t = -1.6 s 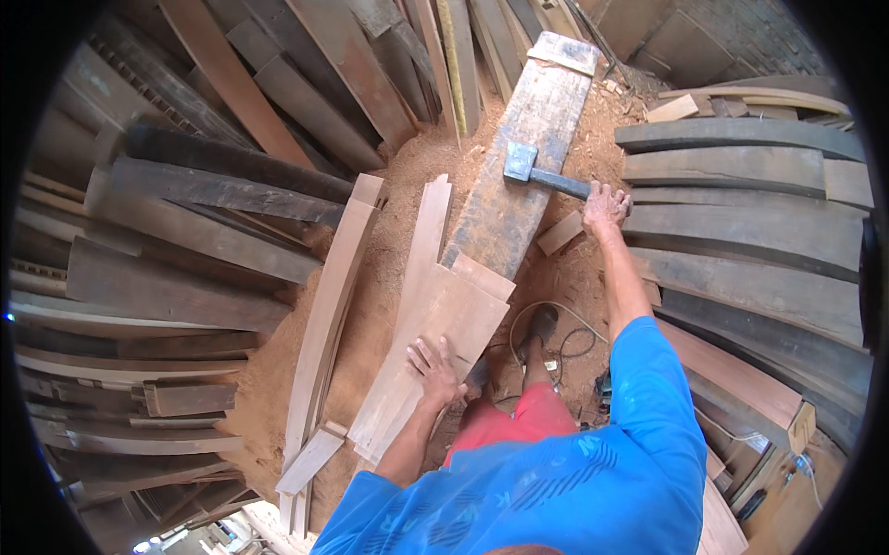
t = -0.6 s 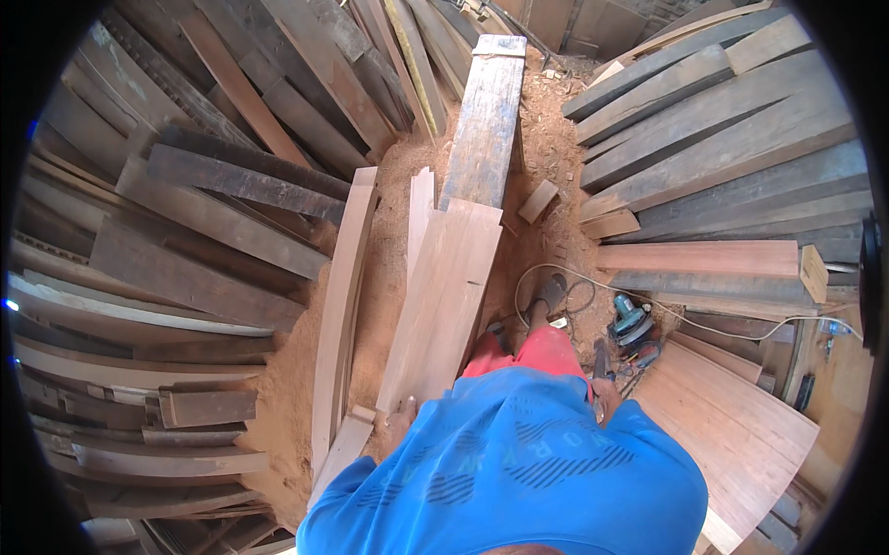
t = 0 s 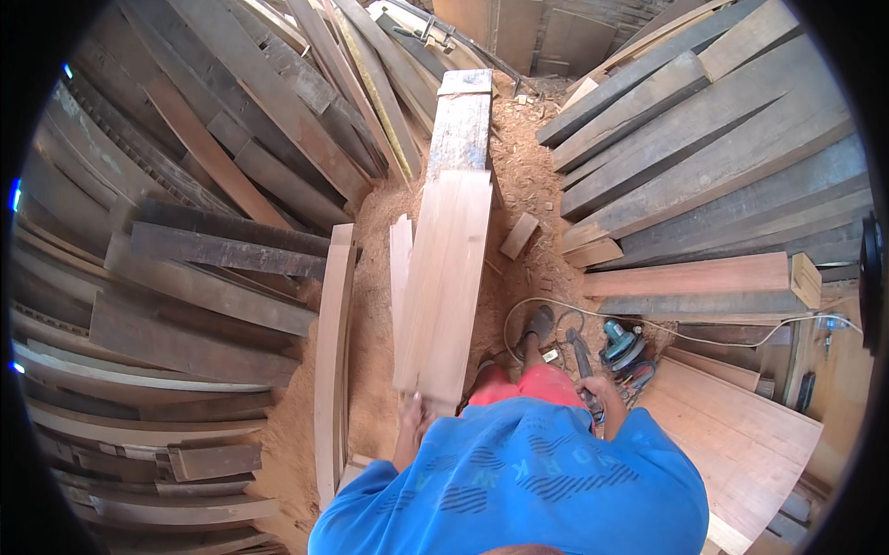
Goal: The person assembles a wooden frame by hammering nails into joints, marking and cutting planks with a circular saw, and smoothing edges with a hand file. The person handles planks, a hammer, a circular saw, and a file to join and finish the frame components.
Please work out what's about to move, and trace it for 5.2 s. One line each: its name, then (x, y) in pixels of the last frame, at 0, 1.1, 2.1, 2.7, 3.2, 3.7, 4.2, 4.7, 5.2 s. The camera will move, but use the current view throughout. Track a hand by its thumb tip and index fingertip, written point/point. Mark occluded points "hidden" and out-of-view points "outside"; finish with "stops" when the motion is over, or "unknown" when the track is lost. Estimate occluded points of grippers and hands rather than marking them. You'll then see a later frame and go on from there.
short-handled sledge hammer: (582, 361) (532, 460) (579, 486) (579, 489) (581, 476) (579, 477) stops
wide wooden plank with tenon ends: (444, 289) (456, 190) stops
grey electric router with black handle: hidden (584, 418) (584, 418) (584, 418) (584, 418) (584, 418) (574, 416) (579, 427) (605, 423)
left hand: (421, 394)/(422, 400) (453, 341)/(434, 302) (438, 351)/(432, 310) (488, 452)/(477, 429) (502, 442)/(501, 424) (505, 438)/(505, 421) (493, 435)/(490, 417) (498, 437)/(497, 420) (530, 437)/(540, 415)
right hand: (577, 389)/(577, 393) (519, 468)/(518, 471) (566, 497)/(564, 502) (577, 507)/(582, 506) (574, 483)/(579, 479) (587, 406)/(587, 414) (587, 401)/(593, 405) (571, 419)/(571, 421) (574, 437)/(576, 435)

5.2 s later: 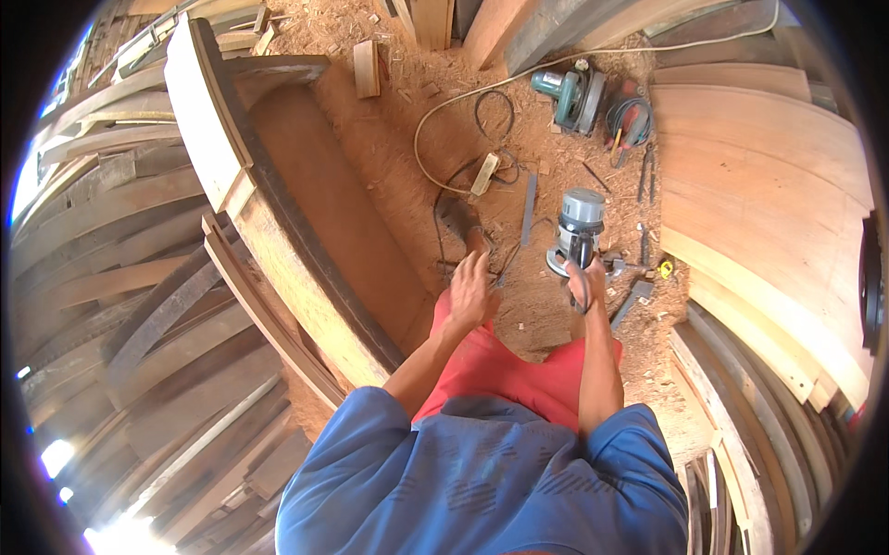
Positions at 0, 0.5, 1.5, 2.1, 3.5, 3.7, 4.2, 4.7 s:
wide wooden plank with tenon ends: (206, 118) (206, 118) (206, 118) (206, 118) (243, 104) (244, 99) (250, 92) (252, 86)
grey electric router with black handle: (578, 233) (567, 262) (116, 325) (123, 289) (132, 250) (143, 255) (141, 259) (131, 250)
left hand: (493, 291)/(488, 257) (551, 343)/(554, 337) (285, 262)/(223, 188) (280, 225)/(235, 156) (229, 168)/(218, 161) (227, 168)/(216, 162) (222, 169)/(212, 167) (219, 171)/(211, 172)
right hand: (569, 260)/(576, 254) (590, 280)/(598, 272) (332, 307)/(339, 279) (310, 272)/(318, 243) (274, 238)/(277, 219) (280, 248)/(282, 231) (275, 241)/(273, 230) (260, 212)/(255, 202)

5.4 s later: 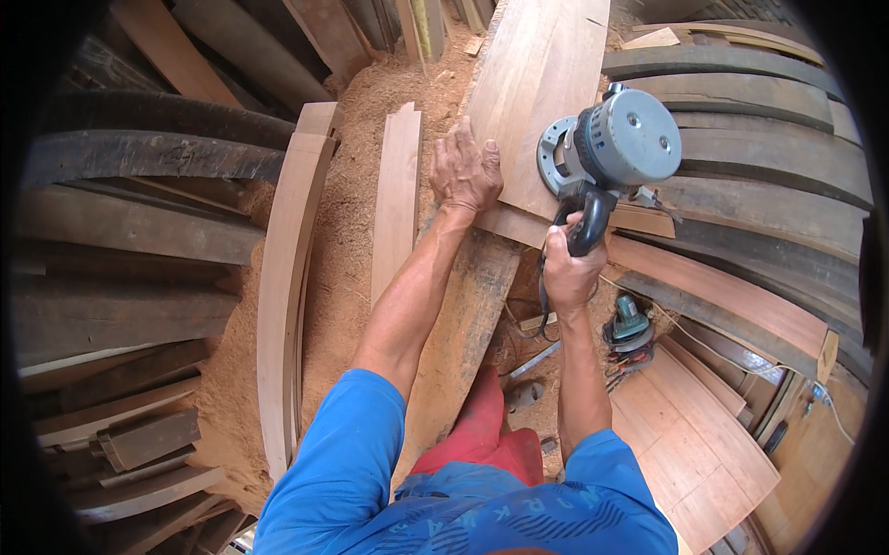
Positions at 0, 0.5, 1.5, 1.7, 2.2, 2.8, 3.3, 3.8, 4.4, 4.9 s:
grey electric router with black handle: (604, 150) (606, 151) (619, 95) (621, 76) (626, 30) (626, 22) (627, 23) (610, 141) (600, 173) (626, 51)
left hand: (490, 143)/(462, 118) (489, 144)/(461, 120) (516, 95)/(483, 81) (518, 98)/(482, 84) (517, 103)/(483, 86) (520, 96)/(486, 71) (519, 79)/(487, 61) (527, 58)/(488, 51) (528, 59)/(488, 49) (529, 48)/(490, 42)
right hand: (556, 230)/(567, 221) (554, 231)/(565, 222) (575, 169)/(585, 160) (581, 146)/(590, 138) (596, 85)/(600, 81) (598, 72)/(604, 67) (594, 73)/(600, 68) (558, 218)/(569, 211) (547, 249)/(556, 245) (588, 112)/(596, 105)

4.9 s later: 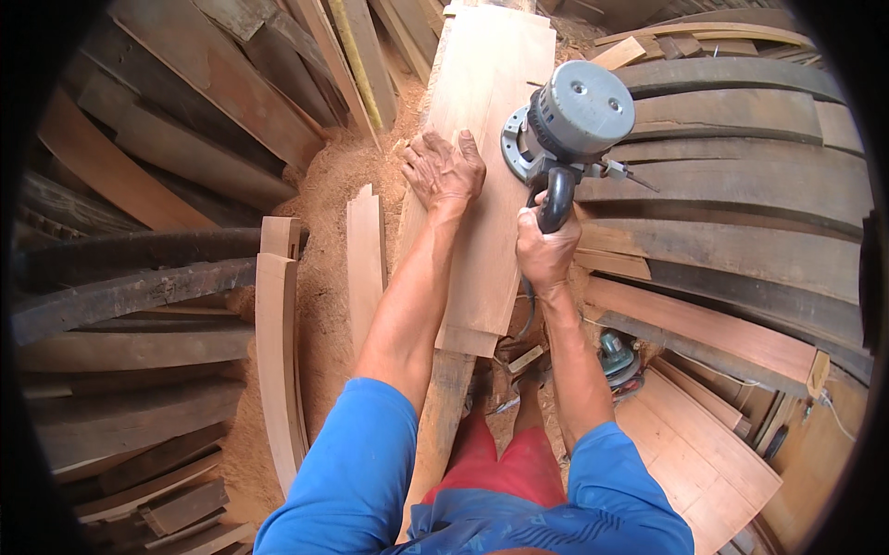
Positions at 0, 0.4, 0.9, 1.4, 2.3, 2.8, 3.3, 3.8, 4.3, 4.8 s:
grey electric router with black handle: (568, 125) (569, 54) (568, 29) (569, 15) (611, 43) (589, 252) (542, 270) (529, 286) (535, 280) (535, 280)
left hand: (463, 134)/(424, 131) (466, 145)/(423, 134) (466, 152)/(423, 137) (466, 153)/(423, 139) (457, 155)/(416, 143) (449, 141)/(408, 134) (446, 129)/(404, 124) (437, 125)/(400, 122) (420, 118)/(404, 117) (413, 116)/(420, 123)
right hand: (528, 210)/(537, 201) (541, 131)/(547, 123) (546, 94)/(552, 87) (550, 74)/(555, 68) (607, 69)/(610, 65) (591, 264)/(591, 276) (548, 279)/(545, 283) (532, 316)/(526, 320) (531, 228)/(538, 232) (506, 211)/(506, 220)

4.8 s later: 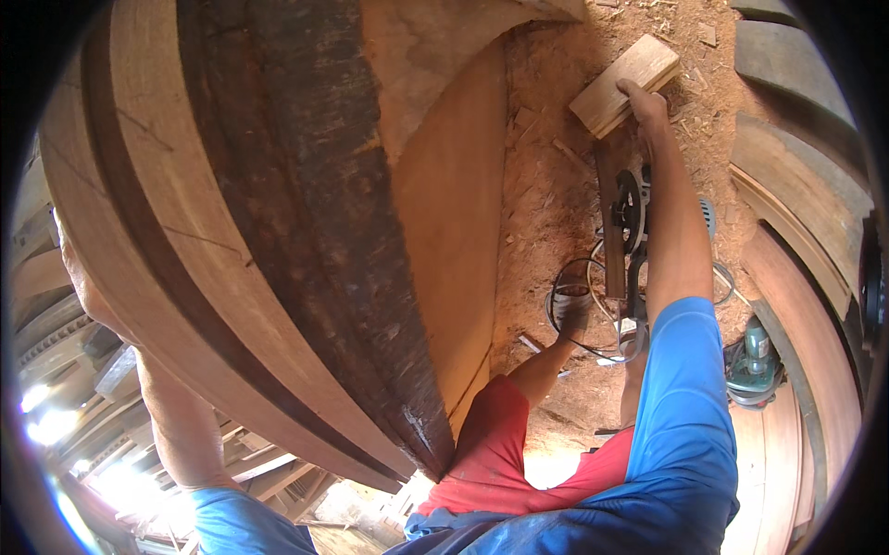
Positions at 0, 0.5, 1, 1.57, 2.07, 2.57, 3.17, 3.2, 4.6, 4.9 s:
wide wooden plank with tenon ends: (174, 236) (174, 236) (174, 236) (288, 199) (396, 475) outside (202, 529) (205, 528) (344, 515) (347, 507)
small grooved wooden block: (625, 86) (655, 63) stops
red-handled pliers: hidden (710, 69) (701, 317) (699, 331) stops
left hand: (62, 224)/(104, 160) (94, 184)/(138, 128) (139, 118)/(156, 103) (209, 143)/(174, 161) (404, 400)/(372, 333) (173, 473)/(175, 419) (210, 543)/(175, 520) (210, 543)/(176, 519) (318, 459)/(362, 405) (336, 480)/(366, 420)
right hand: (616, 77)/(623, 90) (720, 78)/(706, 100) (697, 346)/(689, 345) (643, 367)/(644, 302) (426, 538)/(457, 511) outside outside outside (359, 526)/(361, 516) (371, 509)/(376, 498)

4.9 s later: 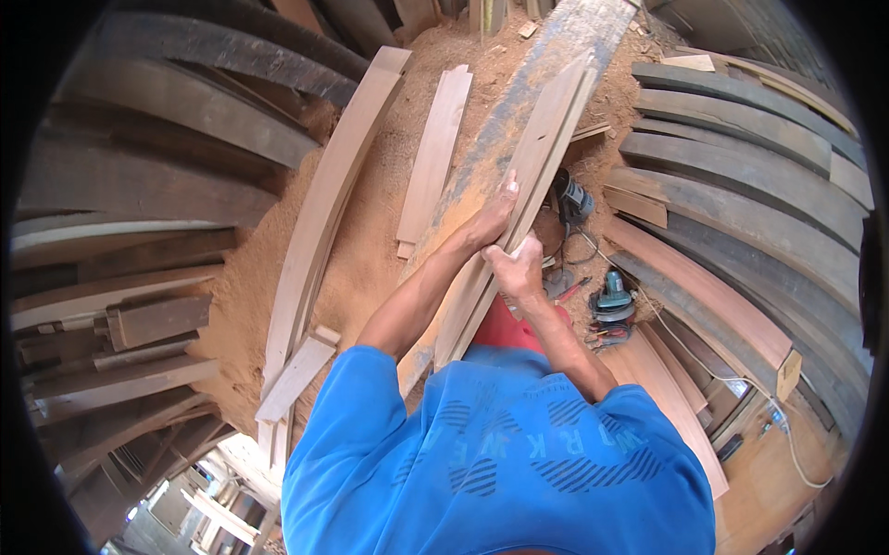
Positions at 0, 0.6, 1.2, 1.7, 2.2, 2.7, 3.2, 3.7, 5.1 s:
wide wooden plank with tenon ends: (521, 201) (527, 204) (513, 199) (502, 195) (455, 178) (438, 169) (460, 174) (427, 164) (532, 204)
metal try square: (503, 310) (503, 310) (503, 310) (503, 310) (503, 310) (503, 310) (503, 310) (503, 310) (633, 331)
left hand: (515, 182)/(513, 171) (519, 187)/(517, 176) (486, 262)/(482, 222) (484, 257)/(465, 208) (456, 245)/(450, 226) (435, 228)/(419, 224) (453, 236)/(450, 213) (422, 234)/(404, 210) (541, 281)/(532, 221)
right hand: (491, 247)/(501, 232) (519, 244)/(515, 242) (500, 237)/(504, 219) (562, 270)/(561, 271) (565, 340)/(562, 346) (537, 357)/(531, 358) (581, 326)/(576, 325) (528, 318)/(528, 320) (647, 346)/(650, 348)

